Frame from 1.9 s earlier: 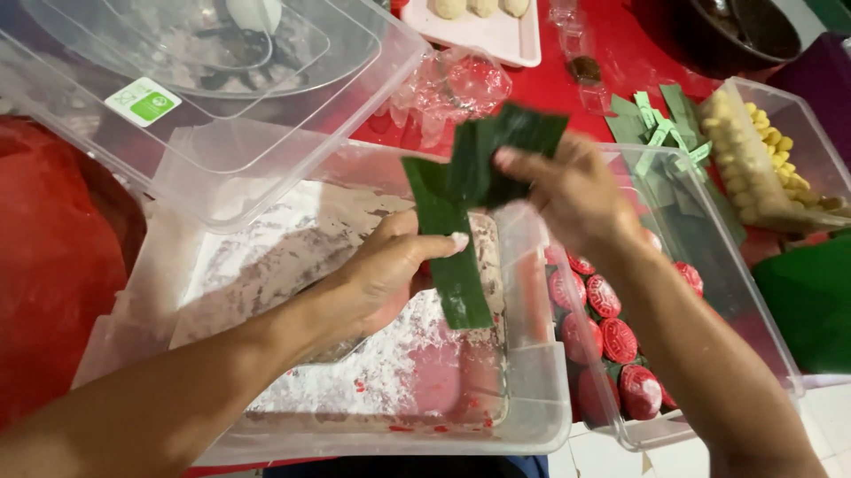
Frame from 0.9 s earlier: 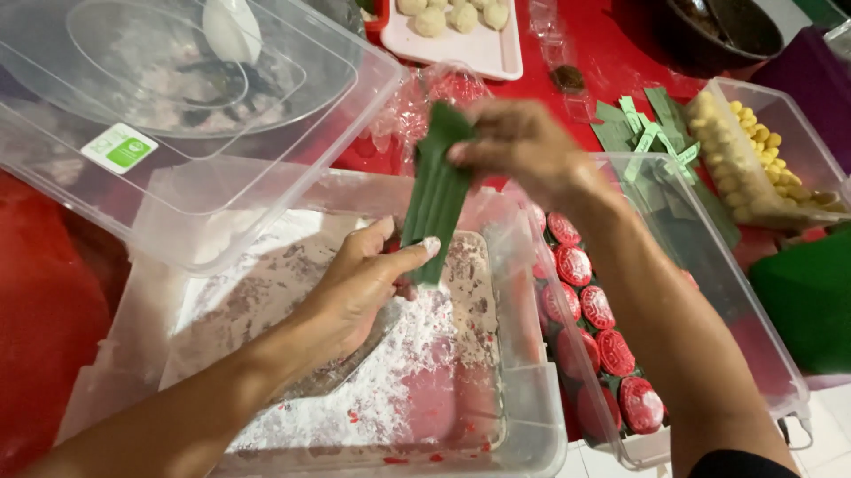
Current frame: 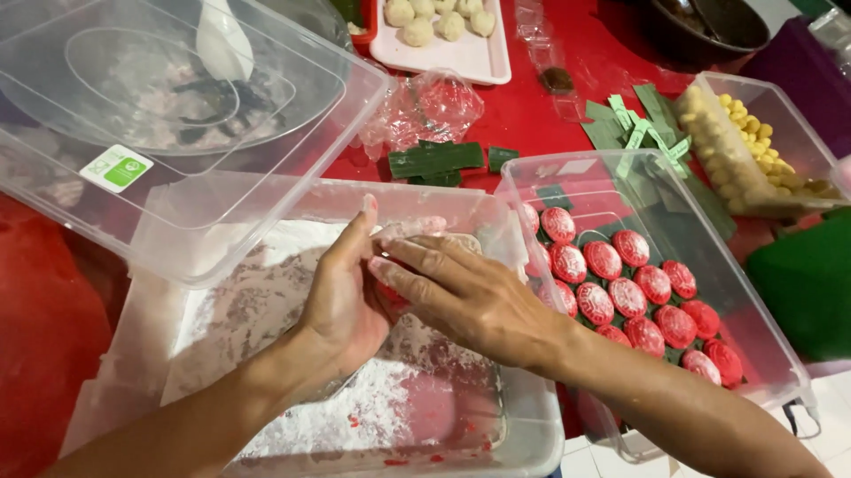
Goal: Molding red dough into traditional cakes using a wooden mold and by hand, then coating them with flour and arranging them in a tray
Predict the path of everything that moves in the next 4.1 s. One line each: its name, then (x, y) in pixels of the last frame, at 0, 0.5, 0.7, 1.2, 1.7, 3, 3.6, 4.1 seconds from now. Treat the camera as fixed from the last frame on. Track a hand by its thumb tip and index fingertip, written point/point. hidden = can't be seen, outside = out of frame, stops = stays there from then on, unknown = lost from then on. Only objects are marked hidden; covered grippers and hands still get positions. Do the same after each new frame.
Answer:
red dough piece: (394, 295) (382, 287) (378, 284) (367, 276) (374, 268) (361, 273) (362, 271) (265, 296)
left hand: (364, 206)/(407, 244) (343, 194)/(437, 210) (337, 199)/(434, 212) (339, 190)/(373, 231) (347, 181)/(367, 232) (317, 180)/(403, 209) (326, 180)/(375, 183) (269, 245)/(298, 256)
right hand: (414, 308)/(378, 264) (392, 335)/(359, 275) (386, 372)/(356, 281) (411, 355)/(375, 285) (403, 341)/(366, 280) (395, 318)/(369, 256) (420, 299)/(393, 252) (660, 113)/(689, 87)

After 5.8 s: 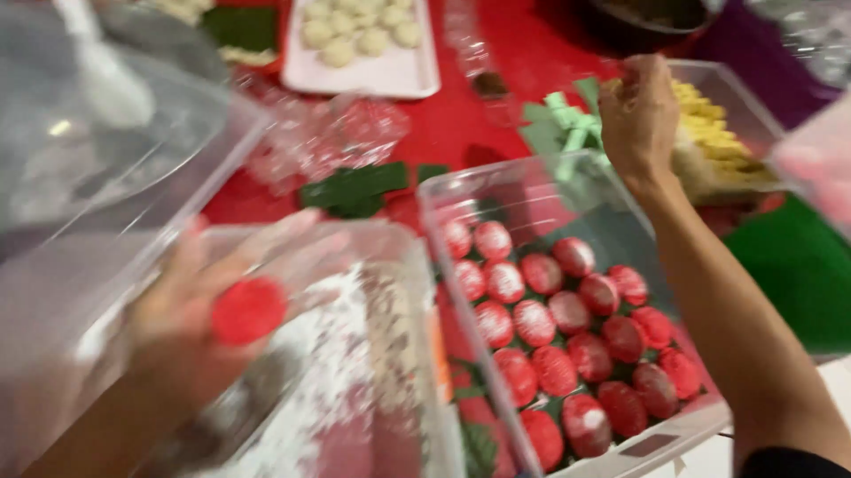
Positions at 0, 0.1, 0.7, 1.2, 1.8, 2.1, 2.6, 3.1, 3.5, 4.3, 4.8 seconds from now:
red dough piece: (247, 311) (248, 311) (235, 334) (201, 345) (202, 350) (202, 354) (218, 335) (227, 300) (224, 321) (211, 336) (222, 336)
yellow filling ball: (612, 90) (496, 123) (256, 346) (217, 345) (210, 353) (202, 352) (218, 331) (223, 324) (226, 320) (214, 334) (224, 330)
left hand: (193, 232)/(310, 225) (178, 230)/(306, 213) (149, 259)/(300, 210) (130, 298)/(225, 186) (177, 303)/(229, 202) (169, 297)/(154, 183) (190, 294)/(150, 178) (246, 282)/(198, 181) (231, 290)/(261, 188) (161, 286)/(286, 202) (183, 252)/(289, 226)
right hand: (610, 95)/(625, 73) (501, 143)/(507, 108) (274, 372)/(244, 345) (257, 360)/(200, 310) (242, 361)/(219, 320) (241, 365)/(222, 309) (251, 349)/(235, 282) (278, 340)/(264, 273) (274, 336)/(259, 283) (250, 353)/(218, 296) (256, 361)/(197, 302)

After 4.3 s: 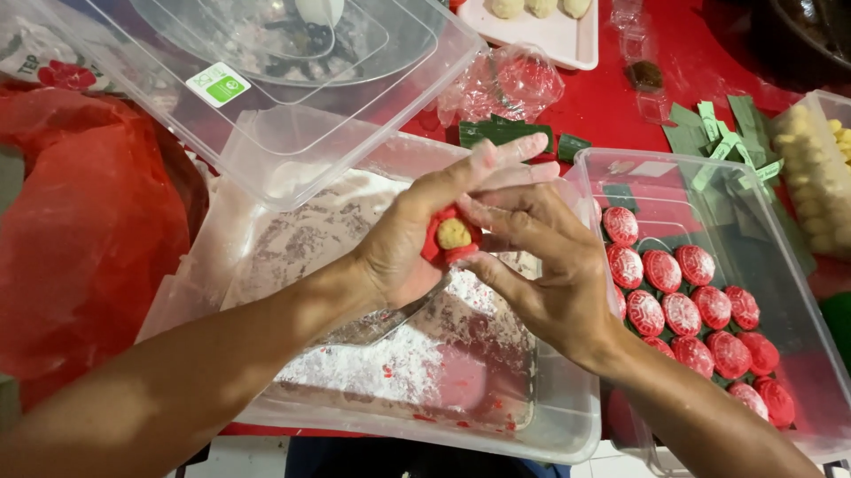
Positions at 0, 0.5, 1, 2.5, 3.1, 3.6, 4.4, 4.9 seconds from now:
yellow filling ball: (453, 235) (448, 236) (446, 240) (447, 246) (445, 250) (438, 258) (445, 253) (451, 249)
left hand: (486, 172)/(542, 138) (463, 153)/(522, 162) (467, 160)/(517, 163) (449, 151)/(504, 147) (450, 154)/(501, 149) (438, 153)/(493, 143) (432, 138)/(493, 133) (452, 138)/(521, 142)
right hand: (462, 264)/(466, 203) (456, 274)/(445, 203) (453, 270)/(443, 208) (448, 279)/(439, 214) (454, 271)/(443, 194) (443, 298)/(433, 218) (452, 280)/(429, 228) (454, 273)/(463, 213)

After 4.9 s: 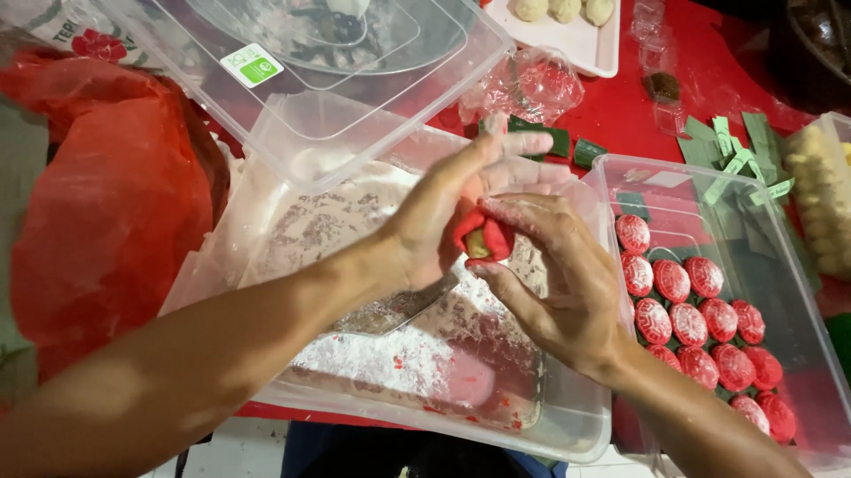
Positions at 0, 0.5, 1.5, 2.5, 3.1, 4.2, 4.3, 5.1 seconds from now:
red dough piece: (483, 236) (481, 219) (522, 214) (513, 216) (502, 215) (546, 185) (545, 187) (536, 194)
yellow filling ball: (477, 243) (488, 221) hidden hidden hidden hidden hidden hidden
left hand: (492, 130)/(553, 141) (484, 150)/(509, 174) (531, 206)/(534, 186) (526, 202)/(555, 165) (505, 162)/(548, 157) (525, 186)/(555, 176) (524, 192)/(542, 180) (510, 193)/(530, 188)
right hand: (478, 268)/(495, 207) (478, 248)/(494, 188) (515, 235)/(526, 178) (537, 218)/(528, 178) (486, 245)/(517, 175) (537, 223)/(556, 149) (538, 225)/(556, 152) (534, 219)/(542, 165)

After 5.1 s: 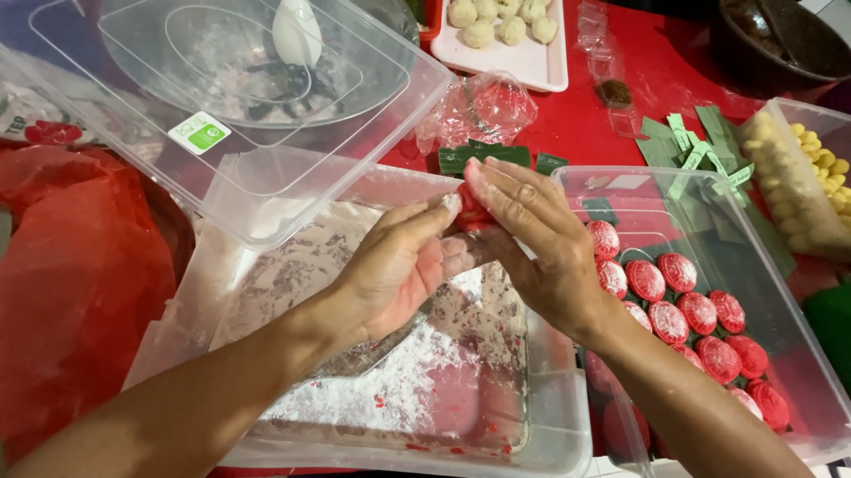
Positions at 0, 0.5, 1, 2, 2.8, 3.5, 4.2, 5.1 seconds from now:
red dough piece: (473, 208) (468, 211) (473, 207) (478, 211) (447, 230) (428, 256) (421, 244) (417, 242)
left hand: (449, 211)/(469, 203) (451, 214)/(480, 200) (453, 215)/(477, 208) (464, 216)/(490, 214) (418, 172)/(460, 203) (410, 170)/(451, 193) (422, 172)/(440, 192) (397, 165)/(441, 186)
right hand: (476, 232)/(469, 182) (479, 227)/(462, 186) (473, 233)/(471, 183) (490, 225)/(474, 174) (451, 273)/(458, 188) (427, 288)/(419, 232) (427, 289)/(423, 205) (427, 271)/(412, 201)

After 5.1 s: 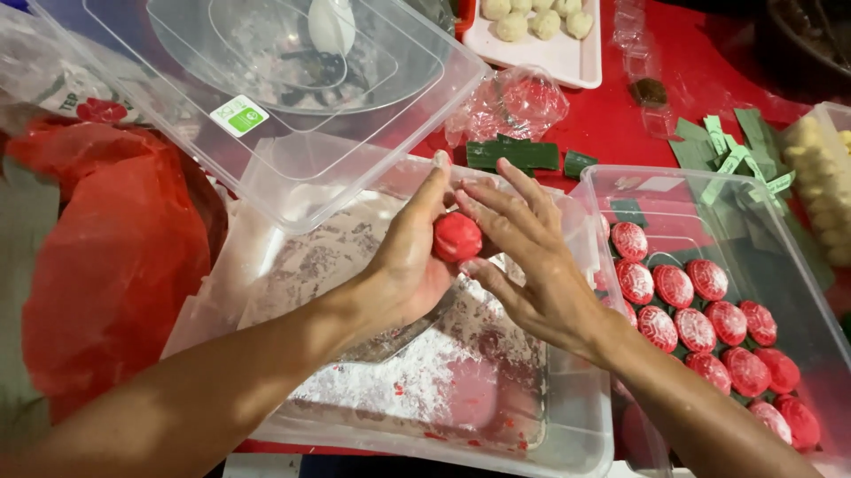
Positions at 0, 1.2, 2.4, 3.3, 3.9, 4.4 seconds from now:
red dough piece: (456, 238) (488, 223) (479, 253) (509, 253) (489, 244) (477, 281)
wooden cake mold: (394, 339) (394, 339) (369, 313) (383, 294) (373, 281) (445, 294)
left hand: (440, 160)/(482, 184) (447, 162)/(490, 190) (333, 361)/(311, 319) (336, 325)/(329, 274) (328, 328)/(311, 307) (400, 334)/(401, 268)
right hand: (464, 267)/(456, 196) (521, 215)/(482, 193) (481, 269)/(470, 253) (530, 259)/(506, 238) (493, 256)/(476, 238) (507, 304)/(459, 267)

